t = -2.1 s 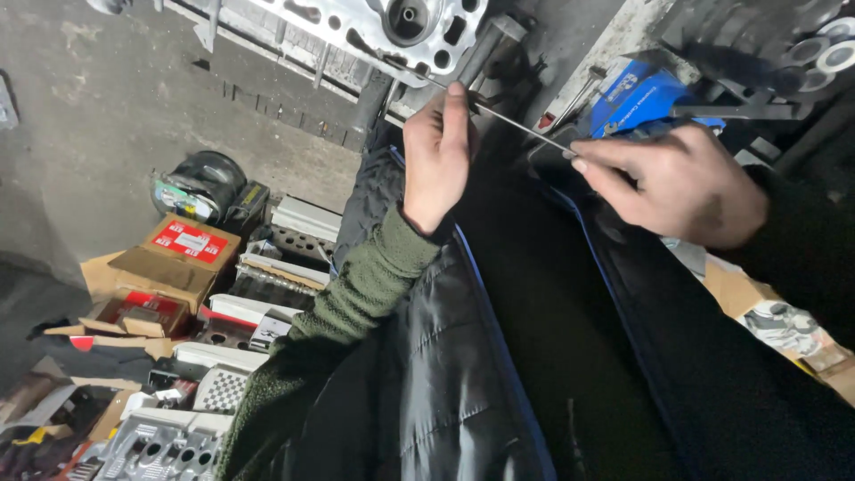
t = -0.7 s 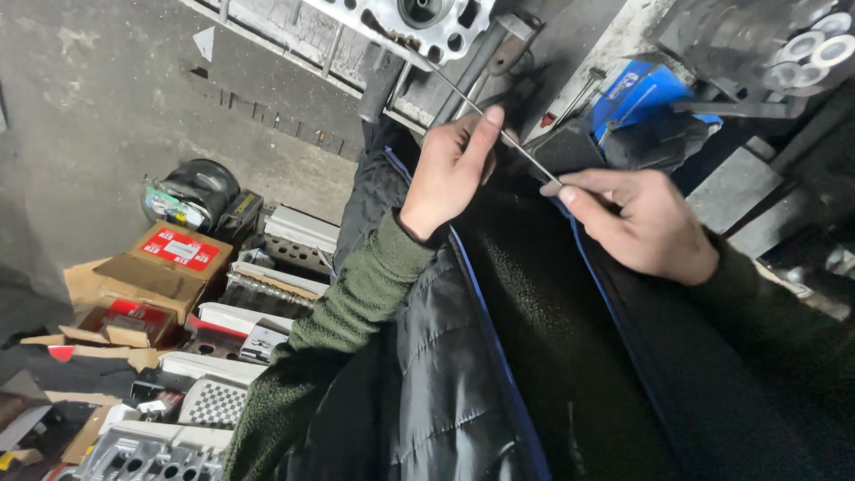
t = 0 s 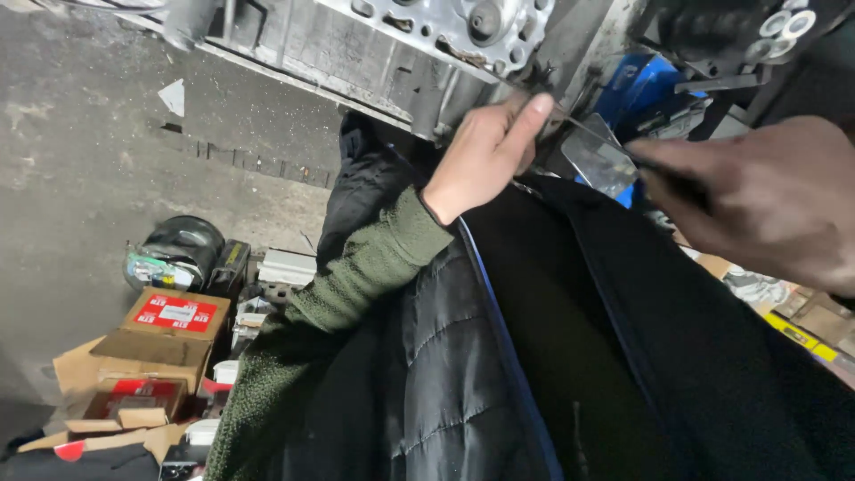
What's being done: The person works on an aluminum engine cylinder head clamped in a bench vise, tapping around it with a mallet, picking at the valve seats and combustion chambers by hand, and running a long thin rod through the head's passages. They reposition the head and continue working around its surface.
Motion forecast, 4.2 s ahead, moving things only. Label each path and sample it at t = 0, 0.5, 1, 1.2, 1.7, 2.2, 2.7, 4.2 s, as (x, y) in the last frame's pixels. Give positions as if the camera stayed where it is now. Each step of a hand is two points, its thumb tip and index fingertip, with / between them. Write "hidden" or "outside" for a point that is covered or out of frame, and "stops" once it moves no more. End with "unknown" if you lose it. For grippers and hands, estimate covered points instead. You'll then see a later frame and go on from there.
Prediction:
black-handled steel hammer: (506, 70) (506, 70) (506, 70) (506, 70) (612, 111) (638, 94) (760, 31) outside
small metal punch: hidden (530, 171) (550, 206) (563, 205) (550, 85) outside outside outside
left hand: (544, 104)/(534, 140) (529, 175)/(548, 165) (568, 213)/(560, 200) (582, 215)/(575, 196) (568, 105)/(580, 72) (426, 2)/outside outside outside
right hand: (661, 202)/(641, 170) (728, 163)/(726, 155) (630, 121)/(648, 98) (611, 125)/(631, 103) (565, 119)/(591, 106) (594, 115)/(604, 119) (660, 111)/(643, 116) outside

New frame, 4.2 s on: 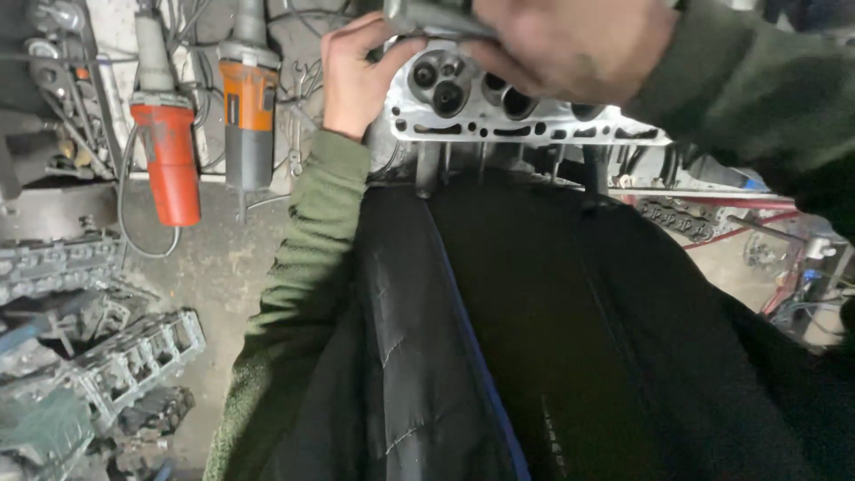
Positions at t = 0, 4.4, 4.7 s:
black-handled steel hammer: (461, 24) hidden (615, 83)
small metal punch: (387, 45) (389, 36) (372, 59)
left hand: (420, 42)/(413, 18) (420, 34)/(410, 20) (398, 54)/(383, 45)

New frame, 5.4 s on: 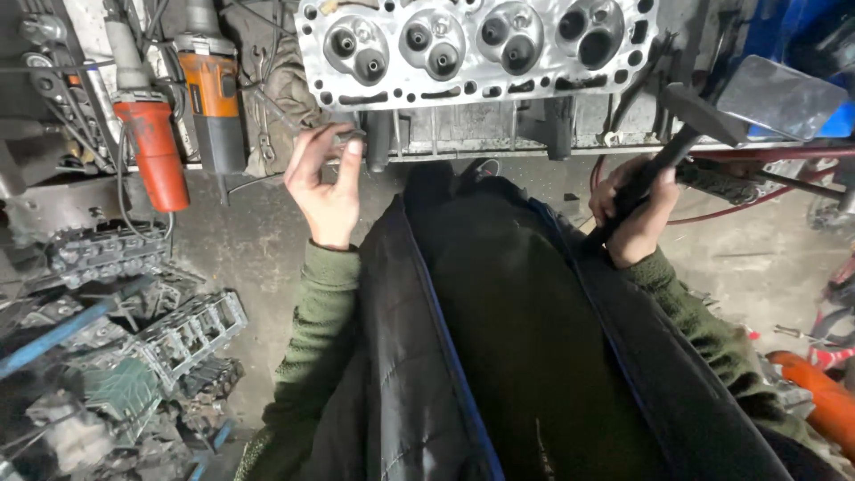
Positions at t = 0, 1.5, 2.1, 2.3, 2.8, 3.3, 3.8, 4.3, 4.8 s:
black-handled steel hammer: (664, 160) (580, 163) (592, 169) (596, 167) (598, 167) (599, 169) (610, 171) (625, 166) (617, 116)
small metal punch: (346, 140) (340, 95) (366, 82) (380, 75) (365, 75) outside outside outside (226, 101)
left hand: (355, 139)/(346, 124) (357, 94)/(353, 75) (377, 85)/(373, 69) (387, 83)/(384, 69) (371, 82)/(368, 63) outside outside outside (233, 107)/(223, 96)
right hand: (677, 173)/(627, 186) (585, 172)/(545, 185) (599, 178)/(557, 188) (603, 178)/(557, 191) (606, 179)/(562, 191) (604, 182)/(560, 194) (619, 183)/(570, 195) (635, 171)/(586, 184) (600, 109)/(597, 126)

